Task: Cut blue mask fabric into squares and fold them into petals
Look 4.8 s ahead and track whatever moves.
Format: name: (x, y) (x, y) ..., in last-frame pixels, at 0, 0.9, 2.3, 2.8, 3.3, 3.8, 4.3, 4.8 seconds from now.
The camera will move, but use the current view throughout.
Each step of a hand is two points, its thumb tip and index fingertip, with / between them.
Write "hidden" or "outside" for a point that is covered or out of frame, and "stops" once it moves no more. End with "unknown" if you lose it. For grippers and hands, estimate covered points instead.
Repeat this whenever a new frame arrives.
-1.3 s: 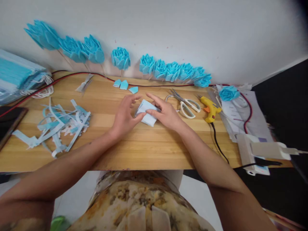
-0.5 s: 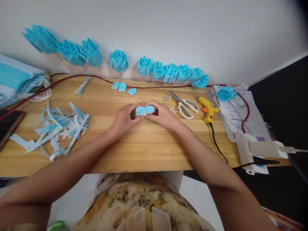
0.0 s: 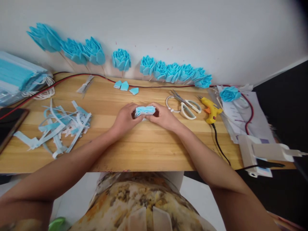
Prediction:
stack of blue mask fabric squares: (145, 111) (139, 106) (139, 104) (138, 103) (139, 104) (140, 103) (140, 105) (141, 106)
left hand: (143, 115)/(142, 114) (143, 107)/(136, 110) (143, 107)/(141, 106) (144, 109)/(140, 107) (142, 108)/(141, 105) (143, 108)/(142, 107) (144, 108)/(142, 107) (145, 110)/(143, 108)
right hand: (146, 117)/(145, 110) (150, 109)/(147, 106) (151, 109)/(145, 106) (147, 114)/(141, 111) (150, 110)/(145, 105) (149, 111)/(146, 112) (150, 109)/(148, 106) (151, 107)/(150, 110)

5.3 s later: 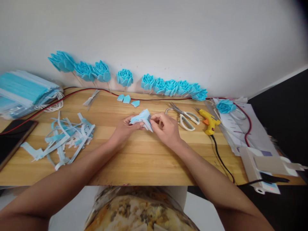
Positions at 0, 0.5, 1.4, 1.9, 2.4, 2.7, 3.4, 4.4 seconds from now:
stack of blue mask fabric squares: (142, 119) (142, 119) (145, 120) (145, 122) (143, 122) (144, 123) (145, 124) (145, 122)
left hand: (145, 123)/(143, 121) (146, 123)/(143, 121) (143, 123)/(143, 122) (142, 125)/(143, 120) (144, 125)/(140, 125) (143, 123)/(142, 123) (139, 125)/(145, 120) (145, 124)/(145, 123)
right hand: (151, 121)/(150, 121) (150, 121)/(149, 123) (146, 126)/(145, 111) (146, 126)/(144, 118) (145, 125)/(145, 123) (147, 123)/(148, 122) (148, 126)/(147, 122) (146, 126)/(148, 124)

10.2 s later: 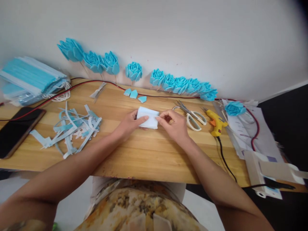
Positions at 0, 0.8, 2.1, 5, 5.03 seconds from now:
stack of blue mask fabric squares: (148, 118) (153, 123) (154, 124) (158, 130) (158, 130)
left hand: (151, 117)/(149, 114) (154, 124)/(151, 117) (154, 136)/(157, 134) (147, 124)/(152, 121) (142, 115)/(147, 114)

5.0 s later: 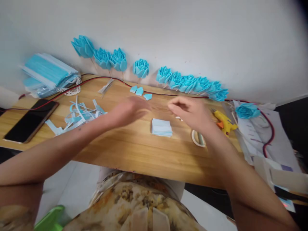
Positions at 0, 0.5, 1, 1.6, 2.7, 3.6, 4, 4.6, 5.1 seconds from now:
folded blue fabric petal: (148, 96) (147, 95) (146, 90) (146, 92) (138, 89) (144, 91) stops
left hand: (147, 112)/(152, 111) (139, 88)/(139, 87) (140, 86)/(140, 87) (132, 85)/(134, 84) (129, 89)/(133, 87) (144, 113)/(147, 114) (146, 131)/(150, 133) (159, 121)/(163, 121) (158, 124)/(164, 118)
right hand: (166, 104)/(164, 107) (149, 98)/(149, 98) (150, 91)/(150, 94) (153, 95)/(152, 95) (139, 93)/(137, 83) (146, 95)/(143, 87) (166, 117)/(161, 114) (162, 129)/(160, 132) (167, 123)/(166, 126)

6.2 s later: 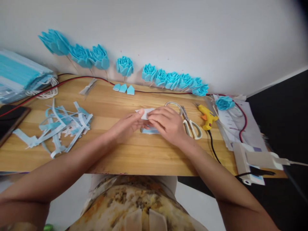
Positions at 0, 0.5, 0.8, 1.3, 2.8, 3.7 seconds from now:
single blue and white fabric square: (147, 114) (141, 108) (144, 111) stops
left hand: (145, 110)/(153, 118) (143, 110)/(145, 113) (147, 114)/(146, 120) (147, 115)/(147, 123) (146, 114)/(141, 124) (145, 114)/(141, 122)
right hand: (152, 120)/(148, 121) (158, 113)/(154, 104) (153, 117)/(152, 115) (153, 115)/(153, 115) (148, 120)/(146, 109) (150, 121)/(144, 120)

